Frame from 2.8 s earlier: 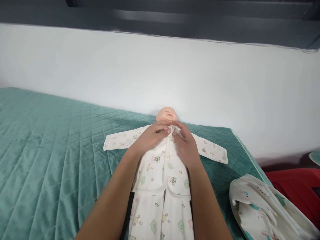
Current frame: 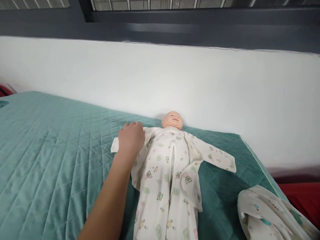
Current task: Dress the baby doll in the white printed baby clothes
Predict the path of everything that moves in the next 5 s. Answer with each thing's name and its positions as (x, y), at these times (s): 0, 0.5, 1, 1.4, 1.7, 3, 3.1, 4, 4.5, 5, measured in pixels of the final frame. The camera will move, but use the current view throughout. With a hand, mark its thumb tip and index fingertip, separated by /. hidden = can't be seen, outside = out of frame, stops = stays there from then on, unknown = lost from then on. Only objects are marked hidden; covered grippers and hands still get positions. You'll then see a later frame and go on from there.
baby doll with white cloth body: (170, 150) (170, 150) (170, 150) (170, 150) (170, 150) (169, 151) (169, 151) (178, 153) (175, 154) (175, 152)
white printed long-sleeved baby shirt: (170, 159) (169, 158) (171, 159) (170, 159) (170, 158) (142, 157) (142, 157) (146, 156) (145, 159) (174, 159)
left hand: (142, 130)/(142, 131) (186, 163)/(189, 162) (198, 175)/(193, 185) (152, 135)/(151, 133) (144, 133)/(147, 131) (136, 135)/(138, 135) (136, 135)/(137, 136) (129, 140)/(134, 133) (135, 140)/(139, 130) (143, 142)/(149, 132)

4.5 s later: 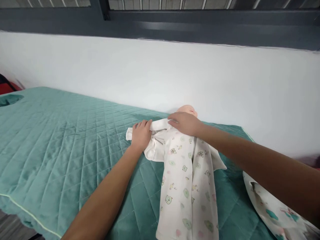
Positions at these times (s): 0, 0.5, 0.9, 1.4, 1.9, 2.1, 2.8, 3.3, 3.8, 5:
baby doll with white cloth body: (186, 140) (185, 140) (181, 140) (176, 138) (168, 135) (167, 135) (166, 132) (163, 134) (177, 135) (177, 135)
white printed long-sleeved baby shirt: (157, 147) (183, 146) (210, 151) (209, 152) (204, 150) (205, 150) (205, 150) (210, 152) (210, 149) (210, 149)
left hand: (148, 129)/(152, 121) (158, 129)/(163, 121) (204, 133)/(203, 134) (208, 136)/(207, 131) (195, 134)/(196, 129) (199, 137)/(201, 133) (196, 130)/(198, 126) (193, 131)/(195, 126) (197, 127)/(196, 120) (169, 117)/(170, 118)
right hand: (170, 120)/(168, 121) (206, 135)/(200, 126) (213, 136)/(210, 127) (213, 133)/(209, 129) (216, 136)/(212, 131) (215, 135)/(212, 130) (215, 135)/(213, 130) (218, 131)/(216, 129) (217, 131)/(215, 128) (198, 131)/(197, 131)

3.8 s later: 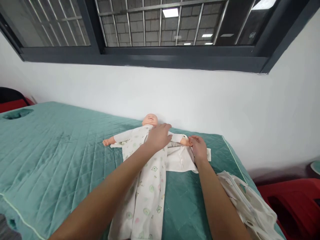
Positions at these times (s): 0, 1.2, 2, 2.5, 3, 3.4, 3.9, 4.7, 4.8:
white printed baby pants: (143, 187) (143, 187) (142, 164) (143, 168) (142, 180) (141, 193) (141, 197) (143, 192) (142, 193)
left hand: (169, 135)/(170, 129) (146, 126)/(149, 127) (150, 133)/(149, 125) (150, 135)/(153, 140) (152, 138)/(151, 141) (137, 159)/(132, 162) (134, 164)/(136, 161) (130, 175)/(129, 176) (129, 177)/(129, 173)
right hand: (191, 138)/(191, 136) (173, 138)/(173, 138) (165, 140)/(167, 135) (159, 145)/(163, 133) (156, 150)/(163, 154) (156, 154)/(169, 160) (161, 169)/(172, 175) (167, 171)/(165, 174) (164, 172)/(165, 178)

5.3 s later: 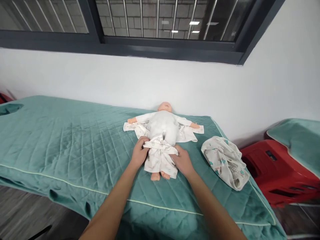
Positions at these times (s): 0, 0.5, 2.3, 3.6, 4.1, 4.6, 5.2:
baby doll with white cloth body: (163, 127) (163, 127) (163, 127) (163, 127) (163, 127) (160, 123) (111, 116)
white printed baby pants: (161, 156) (163, 158) (172, 161) (126, 122) (126, 161) stops
left hand: (149, 146)/(150, 144) (161, 182)/(152, 158) (148, 39)/(99, 31) (98, 48)/(90, 62) (146, 128)/(146, 134) (149, 120)/(155, 126) (97, 115)/(104, 121)

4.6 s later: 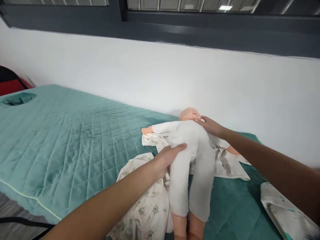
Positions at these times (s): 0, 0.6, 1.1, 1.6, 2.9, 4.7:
baby doll with white cloth body: (190, 142) (127, 123) (115, 121) stops
white printed long-sleeved baby shirt: (222, 161) (222, 161) (222, 161) (196, 151) (237, 220) outside
white printed baby pants: (144, 200) (144, 200) (144, 200) (143, 190) (139, 196) (202, 217)
left hand: (185, 145)/(186, 148) (110, 123)/(118, 130) (92, 129)/(98, 125) outside/(138, 232) outside/(118, 233) outside
right hand: (194, 119)/(195, 118) (133, 105)/(137, 103) (152, 115)/(157, 116) (198, 138)/(198, 140) (219, 198)/(212, 188) unknown

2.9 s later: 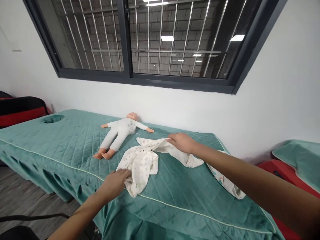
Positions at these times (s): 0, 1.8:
white printed long-sleeved baby shirt: (175, 148) (180, 137)
white printed baby pants: (138, 167) (166, 155)
left hand: (121, 178)/(128, 177) (182, 116)/(181, 114)

